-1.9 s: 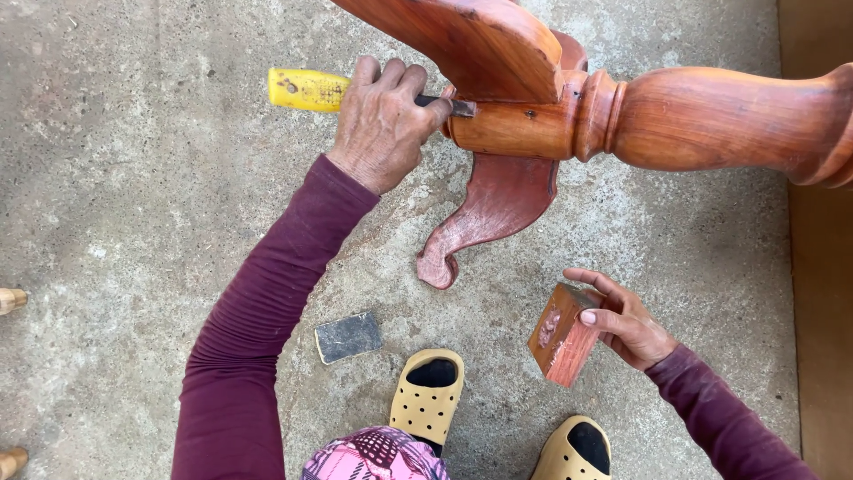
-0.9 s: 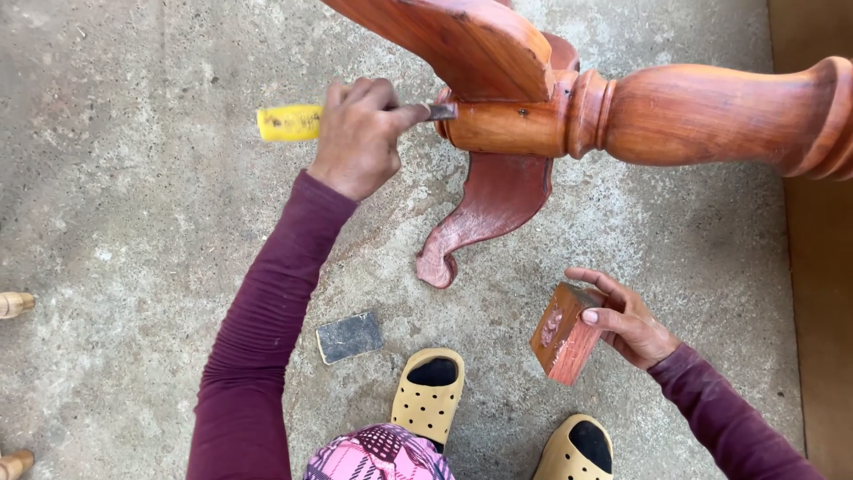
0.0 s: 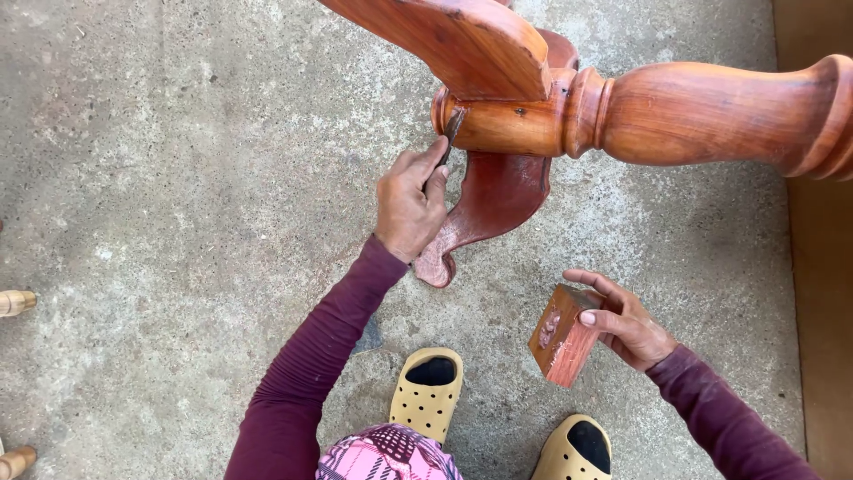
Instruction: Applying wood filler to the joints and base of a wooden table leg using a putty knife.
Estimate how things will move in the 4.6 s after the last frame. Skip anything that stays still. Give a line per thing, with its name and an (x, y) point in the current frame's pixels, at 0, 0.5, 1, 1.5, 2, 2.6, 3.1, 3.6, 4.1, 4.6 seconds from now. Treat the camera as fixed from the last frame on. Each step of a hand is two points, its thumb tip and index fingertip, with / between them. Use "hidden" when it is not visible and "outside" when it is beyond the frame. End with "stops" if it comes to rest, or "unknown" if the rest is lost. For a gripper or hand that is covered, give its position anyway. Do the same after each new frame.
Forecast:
yellow-handled putty knife (chisel): (441, 156) (445, 145) (450, 138) (347, 149) (360, 111) (347, 108) (342, 97) (333, 96) (342, 118) (437, 155)
left hand: (443, 170)/(445, 136) (444, 168)/(445, 139) (448, 176)/(451, 142) (389, 141)/(410, 122) (420, 117)/(439, 106) (404, 106)/(422, 107) (399, 104)/(425, 102) (394, 104)/(412, 103) (395, 115)/(412, 113) (433, 158)/(446, 148)

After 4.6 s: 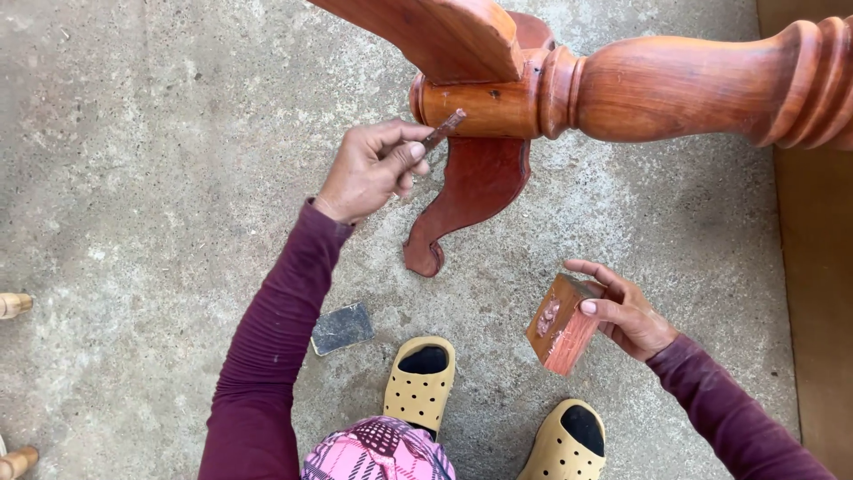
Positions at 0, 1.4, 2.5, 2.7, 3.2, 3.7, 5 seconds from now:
yellow-handled putty knife (chisel): (424, 145) (438, 267) (445, 258) (446, 258) (400, 176) (458, 127) (452, 123)
wooden block with pink filler: (564, 323) (595, 254) (588, 251) (587, 251) (579, 254) (574, 255) (568, 259)
left hand: (420, 148)/(433, 138) (490, 289)/(492, 283) (506, 273)/(493, 274) (507, 268)/(502, 270) (437, 183)/(468, 143) (453, 162)/(465, 120) (449, 155)/(459, 121)
right hand: (585, 305)/(568, 265) (616, 288)/(633, 204) (581, 294)/(625, 218) (584, 290)/(623, 216) (586, 282)/(617, 217) (582, 283)/(609, 220) (576, 286)/(602, 224)

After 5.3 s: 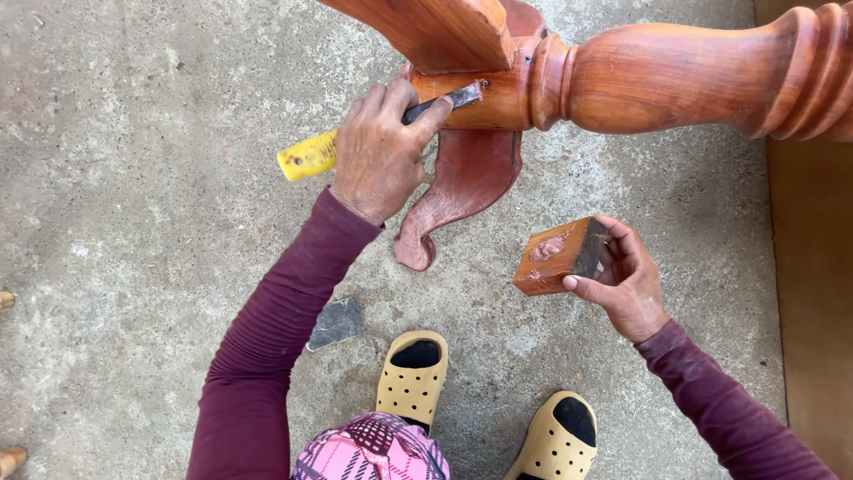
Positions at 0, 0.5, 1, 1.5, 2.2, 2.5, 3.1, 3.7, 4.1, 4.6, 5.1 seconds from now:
yellow-handled putty knife (chisel): (380, 129) (379, 111) (387, 121) (379, 114) (369, 105) (384, 91) (427, 122) (414, 123) (419, 134) (423, 141) (386, 115)
wooden block with pink filler: (561, 255) (548, 251) (546, 250) (543, 257) (502, 288) (512, 291) (521, 292) stops
left hand: (413, 138)/(447, 100) (419, 120)/(450, 93) (421, 126)/(453, 99) (408, 116)/(439, 89) (429, 114)/(450, 89) (451, 103)/(463, 80) (426, 128)/(446, 95) (439, 117)/(464, 82) (441, 141)/(474, 103) (441, 149)/(473, 116) (425, 125)/(462, 95)
right hand: (569, 281)/(593, 219) (562, 279)/(584, 218) (561, 277)/(583, 216) (555, 279)/(572, 223) (520, 328)/(518, 260) (542, 326)/(540, 264) (593, 298)/(567, 238) (689, 173)/(728, 106) (692, 165)/(714, 100) (699, 153)/(726, 92) (697, 158)/(724, 89)

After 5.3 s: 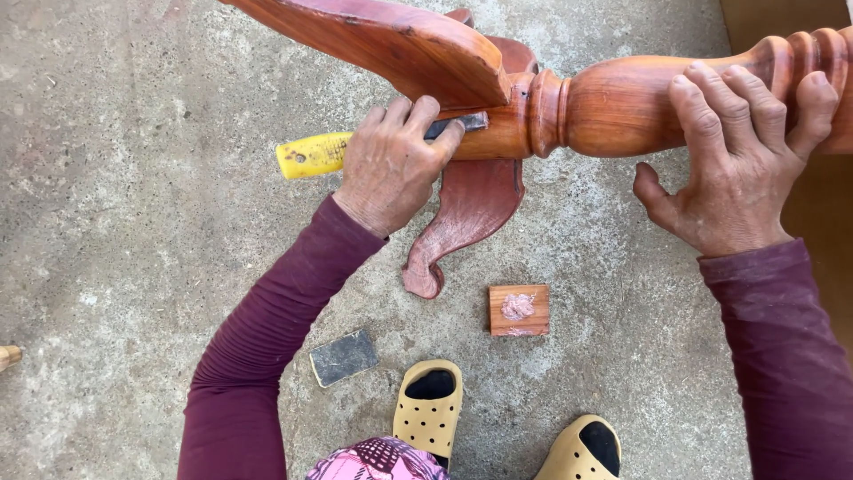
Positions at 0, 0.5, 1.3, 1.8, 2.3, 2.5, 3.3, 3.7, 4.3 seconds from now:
yellow-handled putty knife (chisel): (380, 141) (380, 127) (381, 126) (368, 120) (394, 150) (394, 151) (396, 146) (391, 133) (385, 206)
left hand: (432, 146)/(456, 122) (428, 139)/(453, 121) (444, 136)/(443, 133) (432, 134)/(429, 140) (453, 147)/(455, 135) (455, 145)/(456, 133) (454, 142)/(451, 142) (449, 133)/(445, 135) (405, 191)/(427, 172)
right hand: (661, 174)/(687, 109) (667, 174)/(690, 107) (665, 173)/(689, 110) (668, 175)/(688, 112) stops

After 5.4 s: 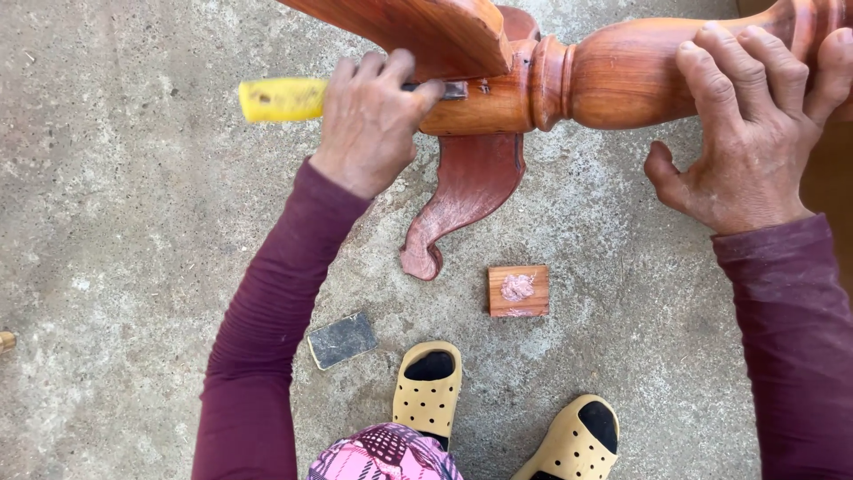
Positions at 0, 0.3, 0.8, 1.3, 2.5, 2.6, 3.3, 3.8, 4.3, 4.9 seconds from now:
yellow-handled putty knife (chisel): (349, 96) (399, 167) (411, 164) (456, 255) (507, 286) (508, 284) (513, 279) (515, 276) (517, 269) (508, 274)
wooden block with pink filler: (518, 291) (518, 291) (518, 291) (518, 291) (545, 256) (545, 257) (544, 257) (545, 256) (545, 253) (551, 252)
left hand: (402, 101)/(437, 86) (435, 170)/(460, 155) (440, 171)/(472, 158) (463, 263)/(472, 240) (505, 296)/(510, 270) (507, 297)/(513, 269) (501, 304)/(513, 273) (501, 306)/(514, 274) (501, 296)/(517, 264) (494, 295)/(516, 267)
right hand: (685, 151)/(696, 80) (686, 148)/(696, 78) (682, 155)/(697, 85) (557, 319)/(555, 235) (530, 281)/(569, 249) (531, 281)/(570, 248) (531, 281)/(567, 250) (535, 274)/(565, 251) (542, 268)/(563, 246) (557, 259)/(564, 246)

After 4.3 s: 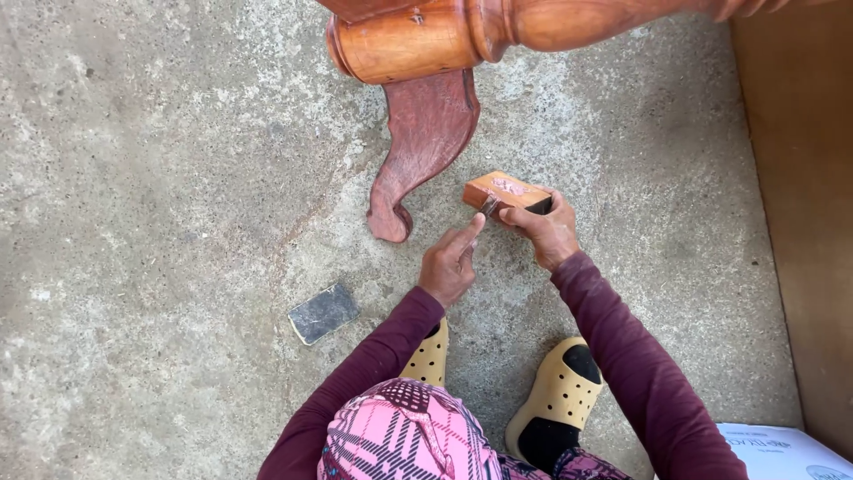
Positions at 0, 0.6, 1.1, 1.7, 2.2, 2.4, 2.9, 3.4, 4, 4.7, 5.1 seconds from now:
yellow-handled putty knife (chisel): (482, 217) (475, 223) (453, 220) (459, 229) (461, 203) (461, 211) (451, 234) (467, 195) (442, 215) (417, 243) (399, 240)
left hand: (470, 247)/(481, 212) (464, 248)/(481, 215) (454, 230)/(449, 205) (457, 247)/(450, 217) (454, 235)/(453, 202) (453, 247)/(453, 213) (447, 252)/(448, 225) (461, 222)/(459, 190) (440, 222)/(441, 196) (436, 243)/(451, 214) (424, 234)/(438, 214)
right hand: (507, 213)/(527, 187) (522, 201)/(529, 188) (509, 219)/(530, 182) (502, 212)/(528, 184) (499, 222)/(528, 185) (497, 219)/(529, 184) (501, 213)/(527, 182) (503, 213)/(534, 183) (512, 208)/(533, 178) (517, 205)/(529, 174) (501, 227)/(522, 175)

